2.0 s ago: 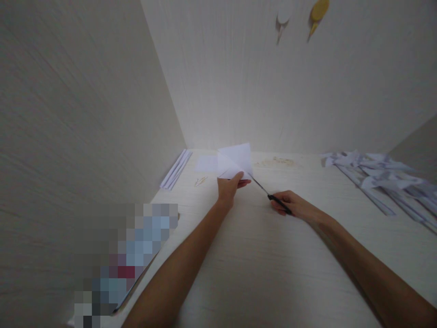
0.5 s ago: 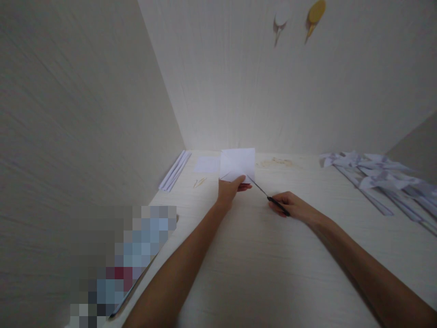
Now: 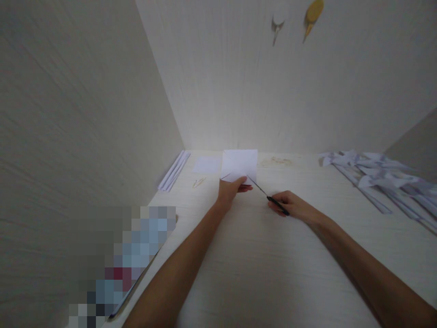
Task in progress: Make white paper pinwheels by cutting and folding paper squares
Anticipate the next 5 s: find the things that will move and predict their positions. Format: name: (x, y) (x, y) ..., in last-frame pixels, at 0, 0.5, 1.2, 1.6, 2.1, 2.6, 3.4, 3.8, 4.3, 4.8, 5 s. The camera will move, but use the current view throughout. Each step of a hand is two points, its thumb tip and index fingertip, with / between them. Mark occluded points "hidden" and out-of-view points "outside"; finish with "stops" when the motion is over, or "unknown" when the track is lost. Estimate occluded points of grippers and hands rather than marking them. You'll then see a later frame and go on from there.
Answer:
white creased paper square: (240, 165) (241, 168) (244, 169) (247, 170) (245, 169) (245, 170) (258, 172) (253, 174) stops
black-handled scissors: (267, 196) (267, 196) (267, 196) (267, 195) (267, 196) (267, 196) (289, 180) (285, 180) stops
left hand: (246, 178)/(247, 181) (249, 179)/(248, 180) (252, 182)/(250, 182) (254, 183)/(253, 187) (253, 183)/(252, 185) (253, 183)/(250, 183) (262, 187)/(261, 190) (263, 188)/(259, 185) stops
right hand: (266, 204)/(281, 212) (266, 204)/(282, 212) (266, 203)/(281, 212) (266, 203)/(281, 212) (266, 203)/(281, 212) (266, 204)/(281, 213) (267, 190)/(275, 191) (266, 190)/(270, 191) (262, 196)/(268, 194) (263, 193)/(269, 194) (263, 193)/(269, 194)

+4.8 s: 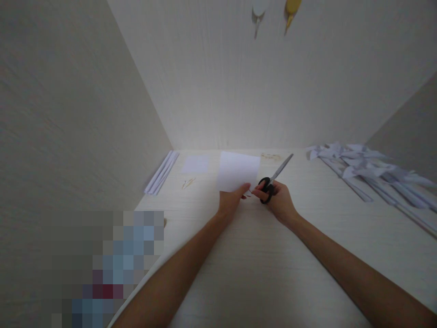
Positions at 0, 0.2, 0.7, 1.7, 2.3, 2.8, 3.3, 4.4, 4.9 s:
white creased paper square: (239, 171) (239, 171) (239, 173) (210, 169) stops
black-handled scissors: (272, 179) (273, 178) (272, 179) (254, 195) stops
left hand: (250, 184)/(247, 183) (250, 184)/(246, 182) (251, 185)/(249, 186) (230, 174)/(228, 175) stops
right hand: (252, 191)/(258, 191) (252, 190)/(258, 191) (252, 192)/(258, 191) (250, 204)/(266, 209) stops

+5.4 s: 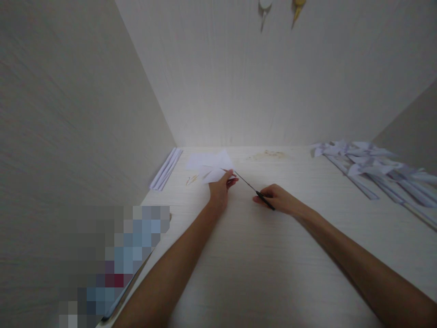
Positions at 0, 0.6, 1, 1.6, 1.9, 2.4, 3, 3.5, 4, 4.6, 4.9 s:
white creased paper square: (214, 165) (215, 165) (214, 165) (239, 168) (236, 167) (241, 166) (243, 177) (240, 165) (243, 166) stops
black-handled scissors: (256, 190) (256, 190) (256, 191) (269, 173) (270, 173) (269, 173) (272, 173) (272, 173) (271, 174) stops
left hand: (233, 171)/(230, 172) (233, 171)/(230, 172) (232, 170)/(230, 172) (254, 182)/(250, 183) (252, 180)/(250, 185) (255, 181)/(253, 184) (244, 179)/(243, 174) (245, 172)/(240, 171) (254, 178)/(248, 173) (253, 178)/(249, 178) (254, 179)/(250, 177)
right hand: (252, 200)/(270, 204) (252, 200)/(270, 204) (253, 201)/(269, 205) (257, 179)/(259, 186) (256, 184)/(257, 184) (255, 185)/(256, 186) (263, 188)/(265, 188) (255, 183)/(258, 186) (255, 186)/(258, 188) (250, 190)/(256, 191) (251, 187)/(257, 193)

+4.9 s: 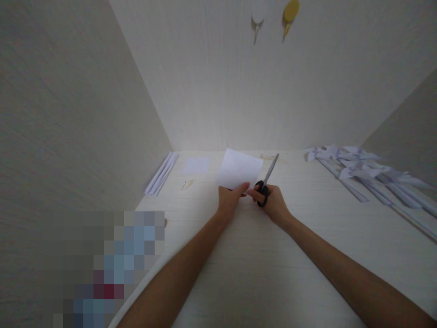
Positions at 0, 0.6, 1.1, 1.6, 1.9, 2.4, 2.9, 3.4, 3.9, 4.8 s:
white creased paper square: (240, 169) (233, 172) (221, 168) (238, 170) (239, 170) (240, 170) (238, 172) (220, 170) (212, 167) (213, 168)
black-handled scissors: (265, 181) (264, 178) (259, 183) (265, 179) (266, 179) (266, 179) (267, 179) (259, 184) (254, 196) (254, 196)
left hand: (250, 183)/(246, 182) (244, 180)/(241, 179) (234, 175)/(230, 175) (248, 183)/(245, 178) (250, 183)/(247, 177) (250, 183)/(248, 180) (249, 184)/(247, 183) (235, 176)/(236, 179) (227, 173)/(220, 170) (228, 173)/(222, 171)
right hand: (247, 191)/(253, 198) (254, 183)/(254, 196) (248, 194)/(252, 202) (251, 190)/(252, 195) (251, 189)/(251, 194) (251, 190)/(252, 194) (251, 189)/(253, 193) (249, 192)/(257, 203) (249, 205)/(269, 213) (249, 206)/(268, 213)

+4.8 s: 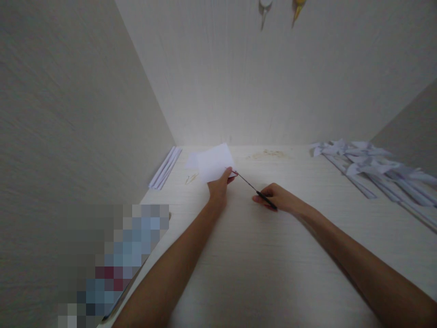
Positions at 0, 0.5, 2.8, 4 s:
white creased paper square: (216, 162) (215, 162) (246, 172) (241, 164)
black-handled scissors: (257, 190) (257, 190) (283, 168) (274, 173)
right hand: (252, 201)/(271, 208) (252, 201)/(270, 205) (266, 183)/(271, 183) (255, 184)/(257, 188)

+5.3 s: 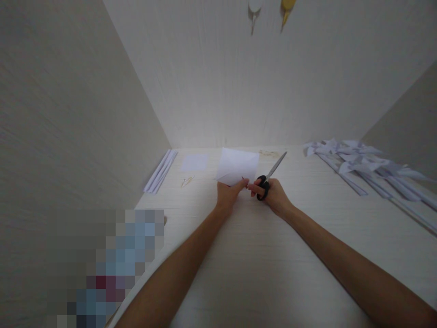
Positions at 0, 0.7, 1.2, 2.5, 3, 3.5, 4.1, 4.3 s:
white creased paper square: (238, 167) (218, 165) (205, 164) (207, 164) (238, 165) (237, 167) (236, 168) (239, 171)
black-handled scissors: (268, 177) (255, 182) (249, 193) (249, 192) (261, 173) (261, 173) (262, 172) (266, 171)
left hand: (248, 179)/(245, 179) (230, 171)/(231, 175) (220, 168)/(222, 172) (222, 169)/(223, 172) unknown
right hand: (248, 186)/(251, 192) (251, 191)/(256, 200) (247, 201)/(261, 208) (247, 201)/(261, 208) (250, 184)/(252, 187) (250, 186)/(251, 185) (251, 185)/(253, 186) (254, 184)/(257, 185)

